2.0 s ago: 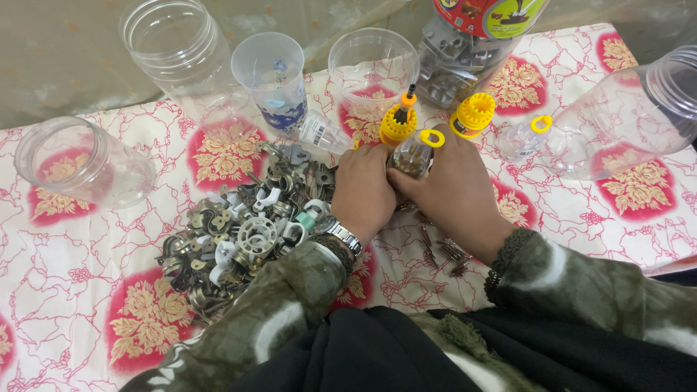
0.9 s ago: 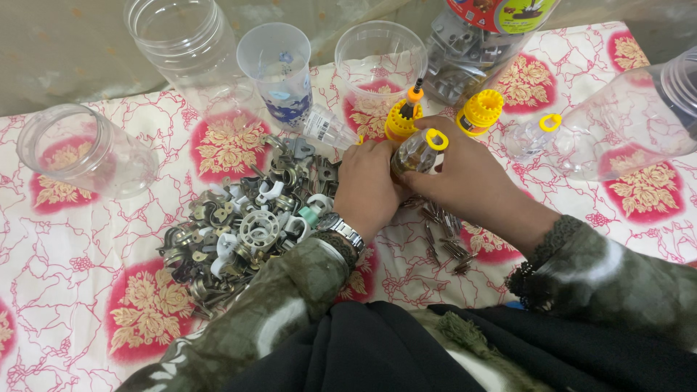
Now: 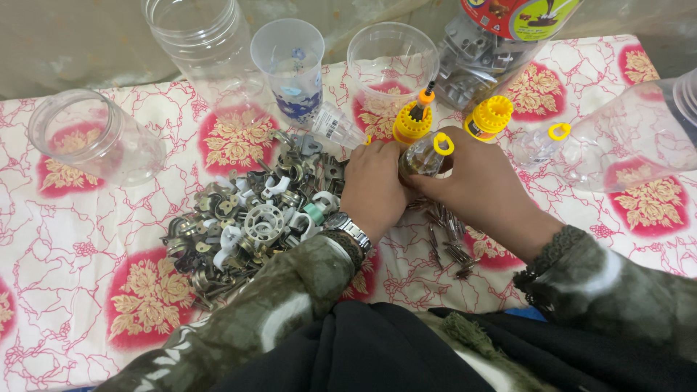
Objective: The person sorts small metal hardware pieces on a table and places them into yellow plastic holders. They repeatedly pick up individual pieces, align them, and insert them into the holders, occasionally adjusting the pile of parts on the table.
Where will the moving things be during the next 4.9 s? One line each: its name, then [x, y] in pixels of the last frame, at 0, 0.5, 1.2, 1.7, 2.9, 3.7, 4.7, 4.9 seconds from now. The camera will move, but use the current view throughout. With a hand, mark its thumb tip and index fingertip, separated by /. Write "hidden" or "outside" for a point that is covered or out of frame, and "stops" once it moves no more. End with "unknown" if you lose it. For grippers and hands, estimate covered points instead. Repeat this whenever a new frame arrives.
yellow bit holder with clear cover: [425, 158] [423, 159] [458, 112] stops
open yellow bit holder: [489, 118] [489, 118] [489, 118] [487, 125] [441, 158] stops
bunch of metal screwdriver bits: [445, 235] [445, 235] [445, 235] [449, 224] [448, 217] [444, 211] stops
single metal screwdriver bit: hidden hidden hidden hidden hidden hidden [464, 179] [444, 188]
left hand: [411, 183]/[404, 151] [395, 183]/[401, 151] [398, 188]/[404, 160] [424, 215]/[431, 184] [423, 228]/[430, 201] [425, 184]/[418, 170] [430, 187]/[422, 156] [432, 203]/[423, 183]
right hand: [410, 180]/[426, 152] [402, 184]/[433, 148] [439, 135]/[483, 98] [488, 155]/[495, 112] [448, 231]/[440, 205] [467, 176]/[463, 161] [464, 185]/[474, 175] [453, 195]/[460, 190]

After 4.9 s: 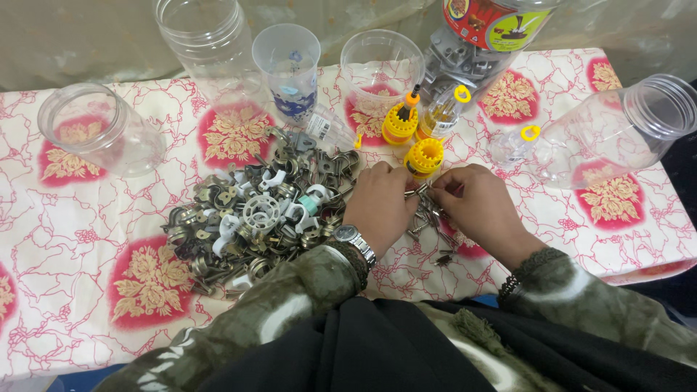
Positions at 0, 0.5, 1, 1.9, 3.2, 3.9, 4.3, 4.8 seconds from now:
single metal screwdriver bit: [426, 187] [448, 162] [439, 156] [431, 167] [440, 139] [441, 142] [440, 148] [441, 159]
left hand: [414, 202]/[406, 183] [403, 186]/[399, 183] [405, 174]/[400, 167] [433, 169]/[424, 161] [429, 151]/[433, 139] [425, 154]/[431, 146] [425, 153]/[428, 149] [428, 153]/[434, 134]
right hand: [434, 194]/[440, 190] [461, 166]/[450, 153] [449, 160]/[447, 155] [439, 184]/[432, 166] [456, 146]/[444, 138] [452, 146]/[449, 146] [447, 154]/[449, 152] [449, 164]/[448, 163]

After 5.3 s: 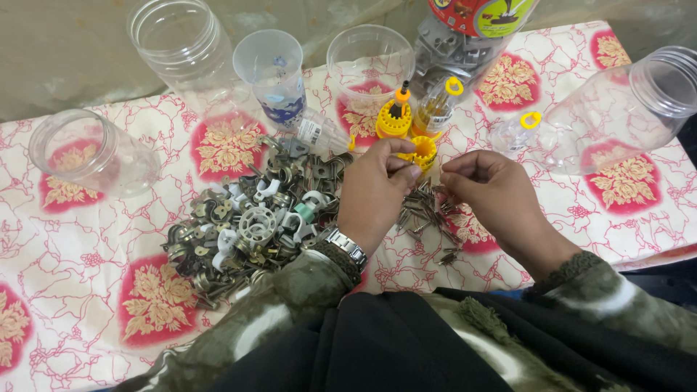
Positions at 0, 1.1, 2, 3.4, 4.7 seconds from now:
single metal screwdriver bit: [440, 171] [434, 150] hidden hidden hidden
left hand: [413, 171]/[409, 150] [417, 177]/[404, 138] [413, 212]/[394, 186] [406, 206]/[410, 188] [404, 185]/[405, 179]
right hand: [447, 178]/[447, 174] [447, 148]/[439, 146] [431, 198]/[437, 177] [431, 220]/[427, 191] [446, 180]/[440, 174]

